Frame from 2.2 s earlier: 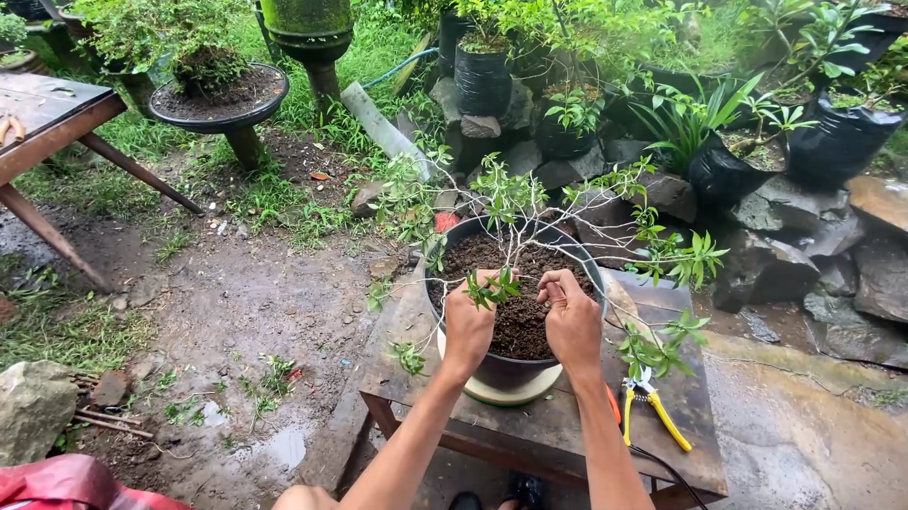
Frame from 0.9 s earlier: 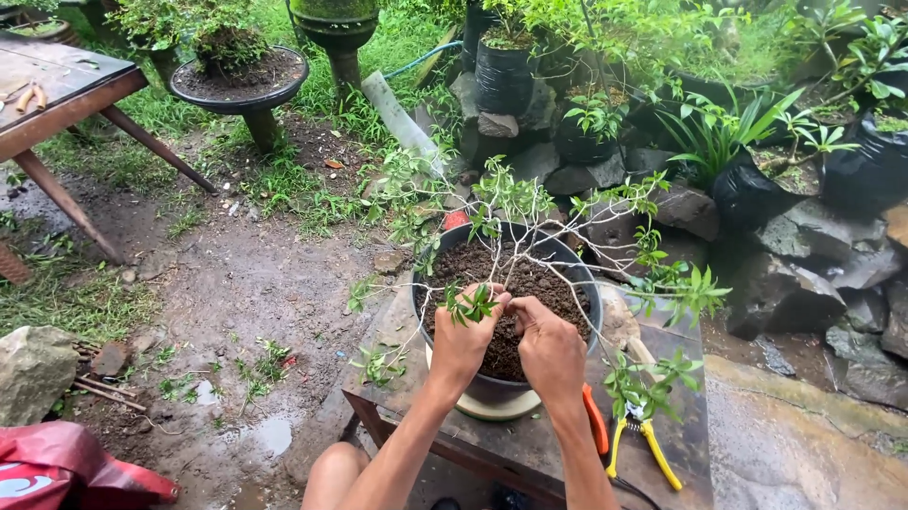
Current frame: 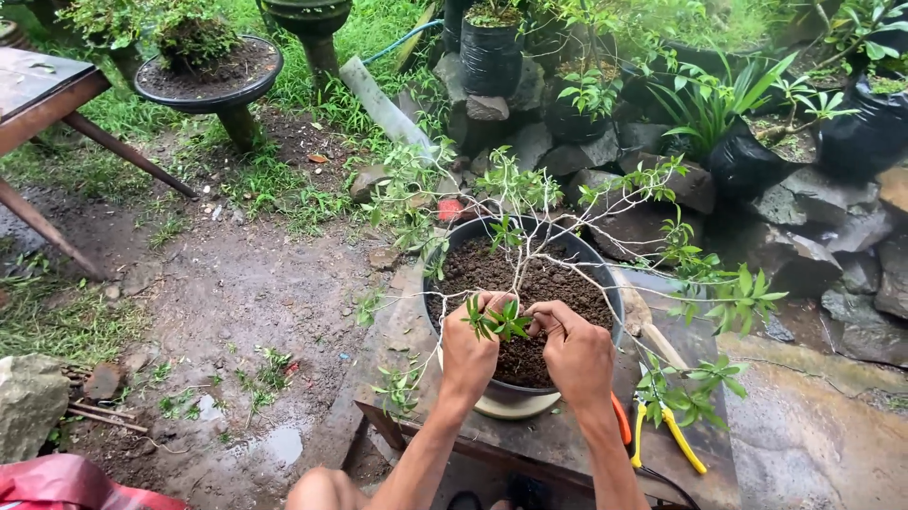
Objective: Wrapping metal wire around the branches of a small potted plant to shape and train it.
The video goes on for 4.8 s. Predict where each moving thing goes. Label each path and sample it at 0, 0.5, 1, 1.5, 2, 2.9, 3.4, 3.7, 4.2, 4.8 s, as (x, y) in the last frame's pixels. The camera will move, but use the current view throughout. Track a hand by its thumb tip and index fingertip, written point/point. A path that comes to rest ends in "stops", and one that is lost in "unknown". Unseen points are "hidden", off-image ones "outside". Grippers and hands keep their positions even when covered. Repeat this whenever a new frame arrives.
left hand: (506, 298)/(518, 303) (518, 304)/(529, 318) (497, 309)/(518, 323) (500, 299)/(517, 325) (500, 297)/(518, 320) stops
right hand: (543, 311)/(525, 318) (545, 310)/(533, 312) (556, 288)/(563, 279) (547, 259)/(557, 254) (540, 267)/(550, 252) (569, 251)/(569, 250) (556, 266)/(546, 256) (551, 274)/(546, 266) (546, 288)/(550, 272) (548, 291)/(541, 272)

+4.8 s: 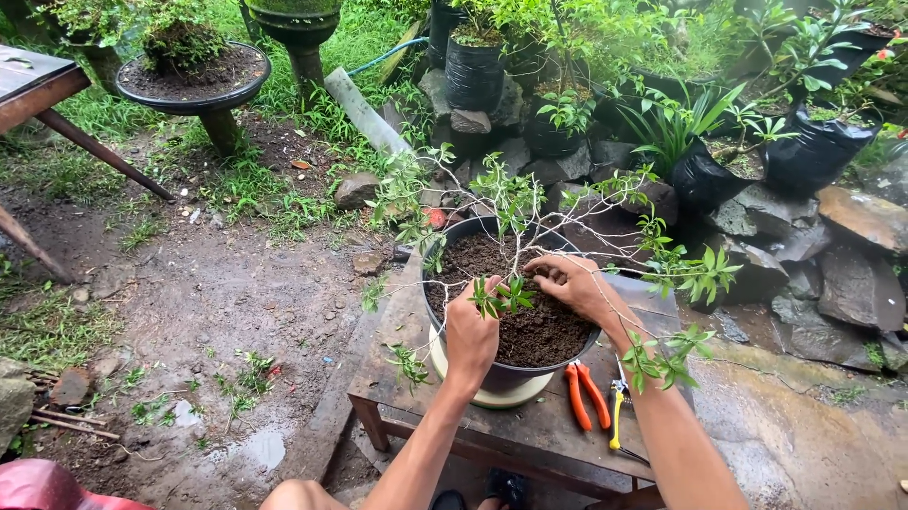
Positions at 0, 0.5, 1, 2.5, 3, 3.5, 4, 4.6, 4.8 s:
right hand: (536, 283)/(530, 266) (553, 261)/(546, 271) (549, 279)/(551, 272) (541, 264)/(537, 251) (537, 284)/(533, 273) (544, 269)/(540, 267) (539, 277)/(534, 265) (542, 273)/(539, 269) (534, 278)/(534, 269)

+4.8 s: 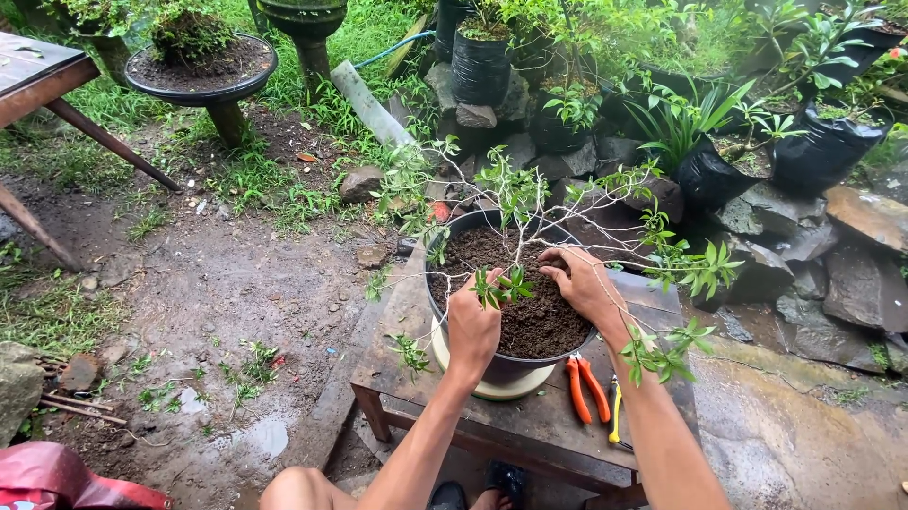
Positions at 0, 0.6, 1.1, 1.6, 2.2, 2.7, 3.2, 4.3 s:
left hand: (496, 276)/(513, 287) (495, 277)/(512, 292) (495, 277)/(512, 291) (494, 282)/(509, 299) (496, 273)/(512, 289) (497, 276)/(512, 291) (498, 275)/(514, 291) (487, 292)/(502, 303)
right hand: (537, 271)/(536, 261) (540, 273)/(541, 264) (540, 266)/(532, 260) (541, 267)/(539, 258) (540, 267)/(537, 258) (541, 261)/(539, 264) (538, 278)/(535, 268) (589, 260)/(598, 267)

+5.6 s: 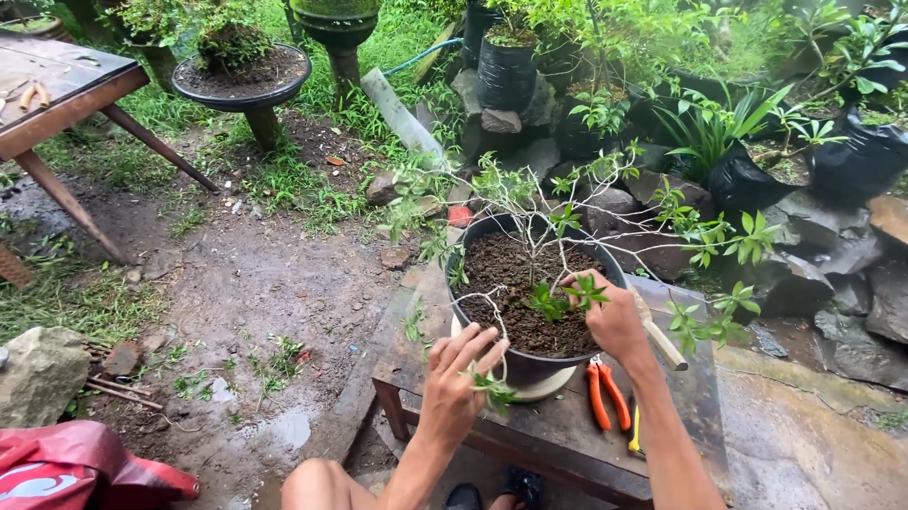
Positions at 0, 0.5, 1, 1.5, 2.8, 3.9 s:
left hand: (490, 363)/(505, 340) (542, 379)/(547, 358) (450, 463)/(483, 469) (442, 457)/(468, 440) (474, 345)/(490, 334) (454, 333)/(460, 311)
right hand: (588, 297)/(563, 290) (560, 291)/(545, 293) (570, 288)/(557, 295) (569, 286)/(557, 291) (590, 343)/(582, 330) (539, 363)/(534, 339)

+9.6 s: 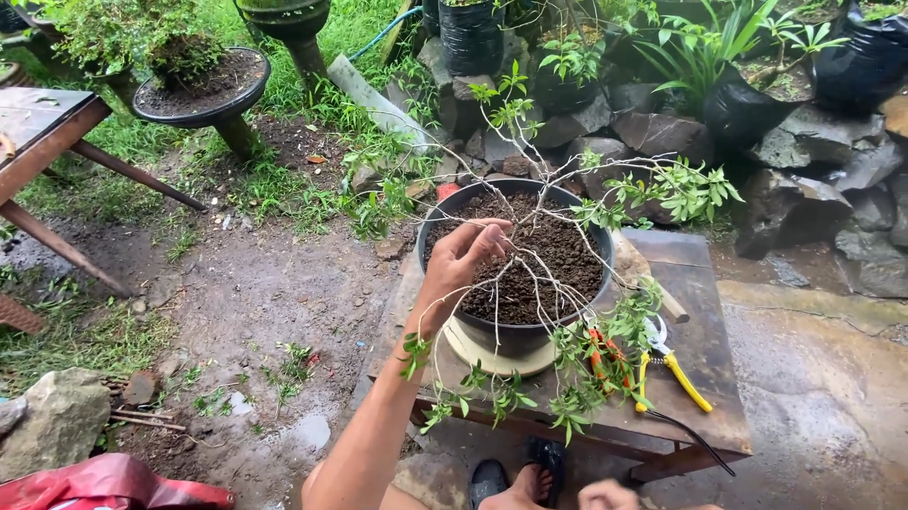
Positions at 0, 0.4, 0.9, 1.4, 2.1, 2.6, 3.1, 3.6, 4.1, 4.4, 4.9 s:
left hand: (496, 231)/(510, 228) (490, 212)/(491, 220) (486, 211)/(489, 221) (477, 216)/(478, 203) (410, 209)/(411, 203) (319, 184)/(365, 177) (471, 235)/(470, 222) (470, 224)/(485, 224) (476, 238)/(488, 228) (473, 243)/(483, 233) (484, 224)/(496, 226)
right hand: (590, 494)/(580, 509) (555, 235)/(544, 235) (498, 249)/(491, 244) (502, 242)/(489, 236) (499, 241)/(489, 242) (502, 244)/(490, 243) (500, 248)/(484, 243) (508, 245)/(494, 242) (503, 244)/(494, 244) (501, 245)/(493, 245) (504, 252)/(500, 250)

